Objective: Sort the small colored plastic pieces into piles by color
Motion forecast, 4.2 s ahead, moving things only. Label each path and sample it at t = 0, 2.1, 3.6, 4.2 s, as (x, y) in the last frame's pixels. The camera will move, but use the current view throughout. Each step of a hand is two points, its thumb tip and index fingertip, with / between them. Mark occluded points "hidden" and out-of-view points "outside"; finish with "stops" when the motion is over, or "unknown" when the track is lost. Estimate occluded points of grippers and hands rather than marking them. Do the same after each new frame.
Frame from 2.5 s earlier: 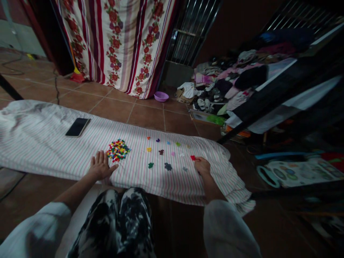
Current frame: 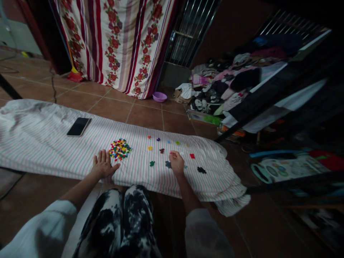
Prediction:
small red plastic piece: (171, 153) (193, 155) hidden hidden
right hand: (173, 156)/(172, 153) (195, 153)/(193, 150) (125, 156)/(123, 156) (125, 157)/(123, 157)

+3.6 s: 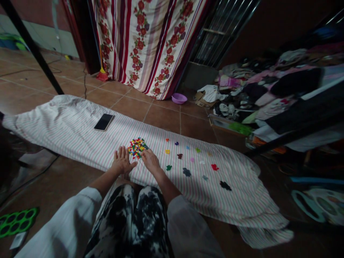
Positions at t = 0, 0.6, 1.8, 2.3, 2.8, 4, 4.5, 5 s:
small red plastic piece: hidden (142, 154) (184, 157) (216, 168) (216, 169) hidden hidden hidden
right hand: (143, 156)/(140, 155) (142, 156)/(140, 156) (185, 161)/(183, 158) (216, 170)/(214, 166) (218, 172)/(218, 166) (179, 160)/(176, 156) (140, 158)/(138, 157) (140, 158)/(137, 156)

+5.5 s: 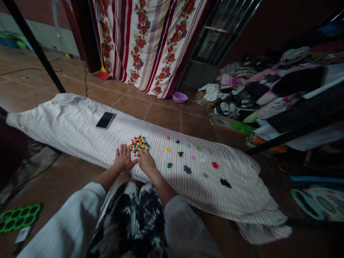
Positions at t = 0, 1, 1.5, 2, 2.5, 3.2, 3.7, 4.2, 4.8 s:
small red plastic piece: (138, 153) (139, 152) (152, 155) (184, 158) (215, 165) (217, 166) hidden hidden hidden
right hand: (139, 158)/(138, 155) (139, 154)/(137, 153) (153, 157)/(151, 155) (185, 160)/(183, 158) (218, 167)/(215, 165) (222, 168)/(218, 165) (197, 160)/(193, 157) (142, 158)/(139, 156) (136, 156)/(133, 155)

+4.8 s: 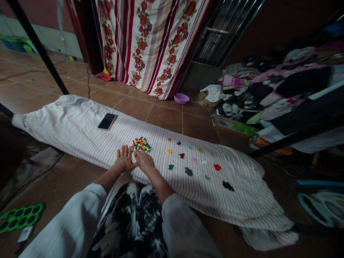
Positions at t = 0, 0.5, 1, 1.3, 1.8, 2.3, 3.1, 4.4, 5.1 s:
small red plastic piece: (135, 154) (138, 154) (153, 152) (168, 155) (214, 166) (220, 170) hidden hidden hidden
right hand: (137, 157)/(134, 156) (138, 156)/(136, 155) (153, 153)/(152, 153) (168, 156)/(167, 155) (215, 169)/(213, 165) (221, 172)/(219, 171) (210, 160)/(208, 156) (140, 154)/(138, 153) (146, 150)/(144, 149)

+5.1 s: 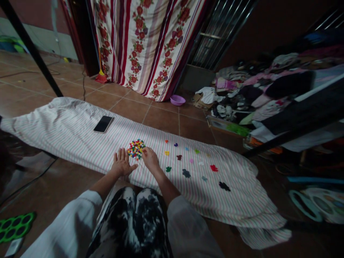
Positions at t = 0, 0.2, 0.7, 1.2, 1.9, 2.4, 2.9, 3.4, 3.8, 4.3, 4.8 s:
small yellow plastic piece: (142, 150) (158, 149) (168, 152) hidden hidden hidden hidden hidden hidden hidden hidden
small orange plastic piece: hidden hidden hidden hidden (137, 158) (141, 156) (168, 144) (168, 143) (168, 142) hidden hidden
right hand: (144, 153)/(142, 151) (159, 153)/(157, 150) (170, 154)/(167, 152) (164, 153)/(160, 151) (137, 160)/(135, 159) (142, 159)/(140, 157) (169, 147)/(167, 146) (170, 144)/(168, 143) (170, 143)/(168, 142) (160, 145)/(157, 144) (146, 156)/(143, 154)

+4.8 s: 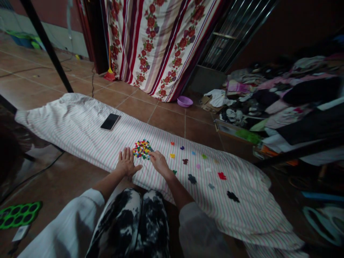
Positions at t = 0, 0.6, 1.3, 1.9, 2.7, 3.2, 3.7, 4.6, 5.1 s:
small light blue plastic piece: hidden (150, 155) (149, 157) (169, 151) (194, 154) (194, 154) hidden hidden hidden
small light blue plastic piece: hidden hidden hidden hidden hidden hidden hidden (154, 152) (173, 154)
right hand: (151, 157)/(148, 155) (152, 159)/(148, 156) (152, 160)/(148, 159) (171, 154)/(167, 151) (195, 157)/(192, 153) (196, 157)/(193, 153) (166, 155)/(162, 153) (156, 153)/(155, 153) (173, 156)/(172, 153)

